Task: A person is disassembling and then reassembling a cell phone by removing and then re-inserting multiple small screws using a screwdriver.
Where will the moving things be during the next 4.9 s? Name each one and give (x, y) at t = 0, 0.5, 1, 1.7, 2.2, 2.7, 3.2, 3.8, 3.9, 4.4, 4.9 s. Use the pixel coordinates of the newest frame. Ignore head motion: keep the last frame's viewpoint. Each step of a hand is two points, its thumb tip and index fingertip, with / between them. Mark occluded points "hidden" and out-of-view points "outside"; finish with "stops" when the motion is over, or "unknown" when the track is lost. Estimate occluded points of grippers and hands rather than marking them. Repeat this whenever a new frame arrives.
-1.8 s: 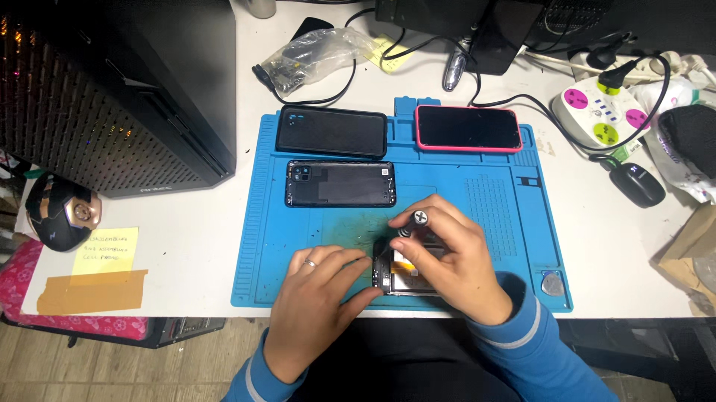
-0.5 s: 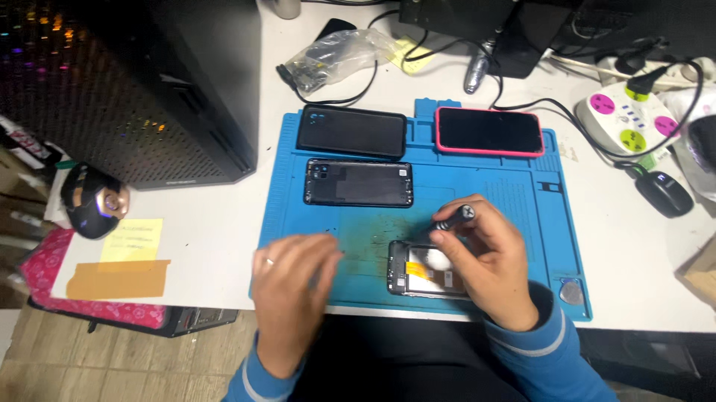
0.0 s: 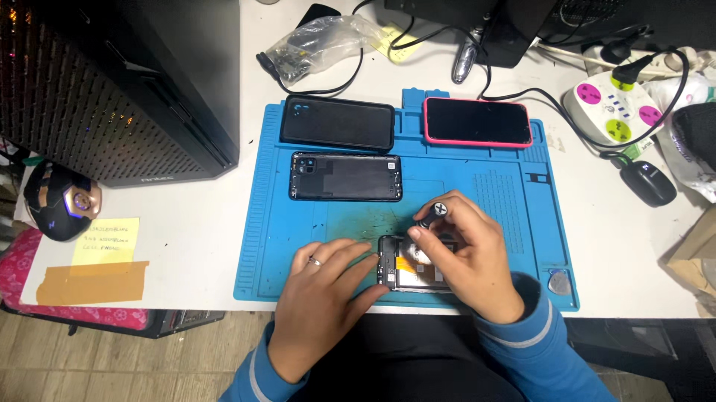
black precision screwdriver with silver cap: (424, 222) (415, 236) (416, 233) (416, 231) (409, 237) (415, 222) (414, 226) (419, 240) (417, 243) (425, 234) (431, 231)
left hand: (386, 288)/(376, 261) (386, 288)/(376, 262) (388, 288)/(376, 264) (388, 288)/(376, 264) (387, 289)/(376, 263) (388, 289)/(376, 264) (386, 289)/(375, 263) (378, 276)/(373, 257) (375, 274)/(372, 264) (316, 238)/(316, 229) (370, 282)/(362, 263)
right hand: (414, 227)/(417, 223) (419, 240)/(403, 241) (409, 243)/(408, 218) (410, 241)/(404, 226) (402, 245)/(412, 236) (416, 228)/(398, 211) (400, 239)/(404, 228) (407, 249)/(408, 238) (407, 252)/(407, 241) (416, 242)/(417, 231) (421, 236)/(423, 230)

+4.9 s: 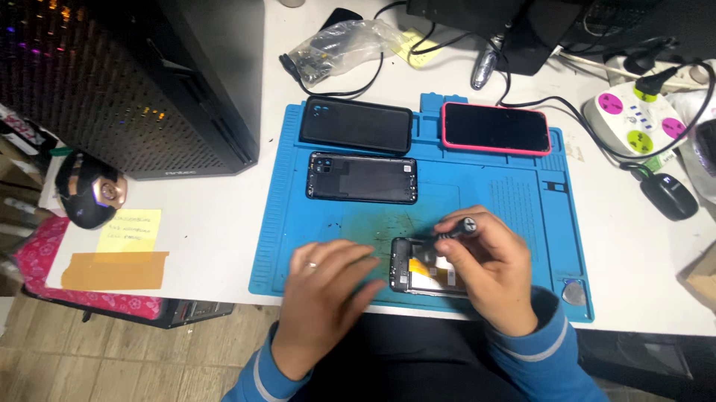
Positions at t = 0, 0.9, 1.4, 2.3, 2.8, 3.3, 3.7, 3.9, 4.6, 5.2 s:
black precision screwdriver with silver cap: (449, 234) (430, 242) (425, 250) (418, 245) (415, 243) (413, 255) (433, 251) (427, 251) (427, 252) (430, 259)
left hand: (385, 283)/(378, 263) (400, 293)/(389, 264) (400, 293)/(386, 269) (400, 293)/(387, 267) (399, 291)/(388, 268) (399, 292)/(386, 268) (398, 294)/(389, 264) (393, 285)/(388, 263) (393, 284)/(388, 264) (369, 267)/(367, 266)
right hand: (438, 239)/(440, 233) (423, 247)/(424, 242) (416, 257)/(420, 253) (409, 255)/(398, 237) (411, 253)/(406, 227) (401, 264)/(406, 252) (435, 254)/(420, 247) (429, 253)/(417, 248) (429, 255)/(415, 249) (434, 262)/(418, 253)

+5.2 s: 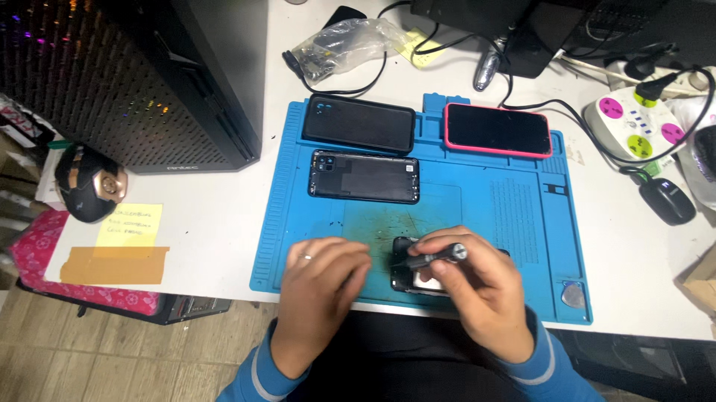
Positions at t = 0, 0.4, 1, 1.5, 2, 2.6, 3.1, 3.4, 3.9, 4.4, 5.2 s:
black precision screwdriver with silver cap: (433, 258) (446, 250) (451, 244) (441, 246) (430, 259) (429, 244) stops
left hand: (371, 266)/(369, 264) (326, 237)/(330, 224) (402, 293)/(393, 262) stops
right hand: (437, 261)/(421, 252) (452, 255)/(437, 243) (444, 249)/(449, 242) (432, 252)/(437, 247) (431, 263)/(412, 258) (430, 248)/(414, 245) (430, 248)/(407, 240) (429, 249)/(407, 249) (418, 261)/(432, 244) (428, 247)/(402, 231) (426, 253)/(415, 248)

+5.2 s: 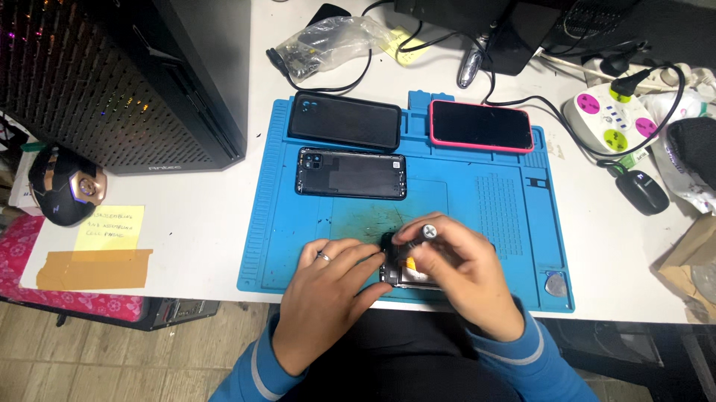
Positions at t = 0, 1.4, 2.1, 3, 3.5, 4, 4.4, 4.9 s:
black precision screwdriver with silver cap: (415, 241) (430, 247) (440, 251) (428, 254) (421, 258) (403, 276) (404, 259) (404, 255)
left hand: (391, 288)/(383, 260) (387, 282)/(381, 256) (322, 231)/(322, 222) (391, 288)/(383, 255) stops
right hand: (414, 247)/(403, 243) (419, 254)/(414, 242) (431, 257)/(425, 243) (418, 259)/(421, 250) (408, 263)/(413, 254) (409, 279)/(386, 274) (406, 263)/(375, 247) (395, 272)/(398, 247)

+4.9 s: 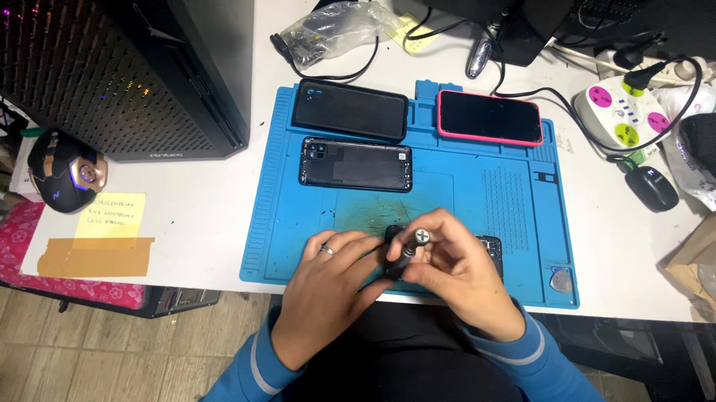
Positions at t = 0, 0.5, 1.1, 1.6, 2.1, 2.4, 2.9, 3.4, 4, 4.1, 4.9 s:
black precision screwdriver with silver cap: (409, 249) (412, 258) (405, 256) (411, 261) (409, 257) (407, 260) (413, 260) (430, 255) (442, 252) (446, 250) (450, 259)
left hand: (392, 282)/(389, 252) (392, 282)/(386, 254) (391, 280)/(387, 256) (390, 283)/(387, 254) (391, 281)/(390, 254) (391, 281)/(385, 255) (390, 281)/(386, 257) (387, 283)/(386, 256) (362, 258)/(360, 247) (347, 248)/(343, 228) (394, 284)/(394, 258)
right hand: (401, 267)/(403, 241) (409, 265)/(413, 260) (410, 262)/(401, 253) (397, 272)/(397, 259) (407, 263)/(388, 253) (401, 269)/(403, 262) (411, 267)/(389, 243) (415, 263)/(412, 251) (426, 261)/(425, 248) (431, 259)/(430, 244) (447, 261)/(440, 253)

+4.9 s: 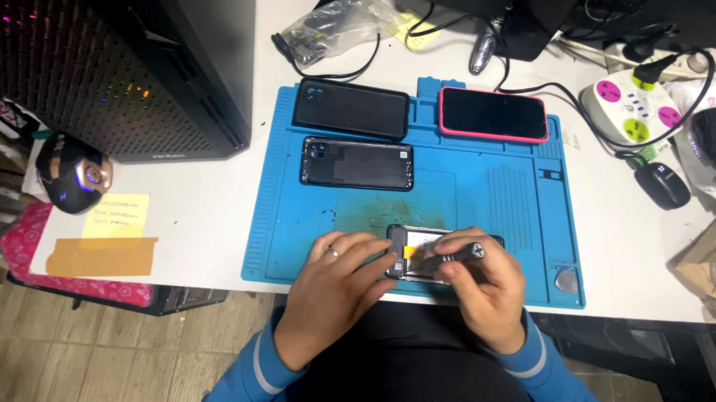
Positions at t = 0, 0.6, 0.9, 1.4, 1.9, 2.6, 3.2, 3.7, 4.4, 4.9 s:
black precision screwdriver with silver cap: (450, 258) (442, 262) (425, 262) (427, 265) (426, 265) (428, 262) (428, 264) (434, 269) (436, 258) (432, 263)
right hand: (447, 261)/(440, 252) (431, 269)/(428, 258) (432, 265)/(405, 250) (412, 276)/(416, 267) (409, 274)/(412, 264) (418, 281)/(418, 252) (434, 267)/(415, 266) (414, 280)/(413, 272) (439, 262)/(423, 251) (424, 278)/(419, 257)

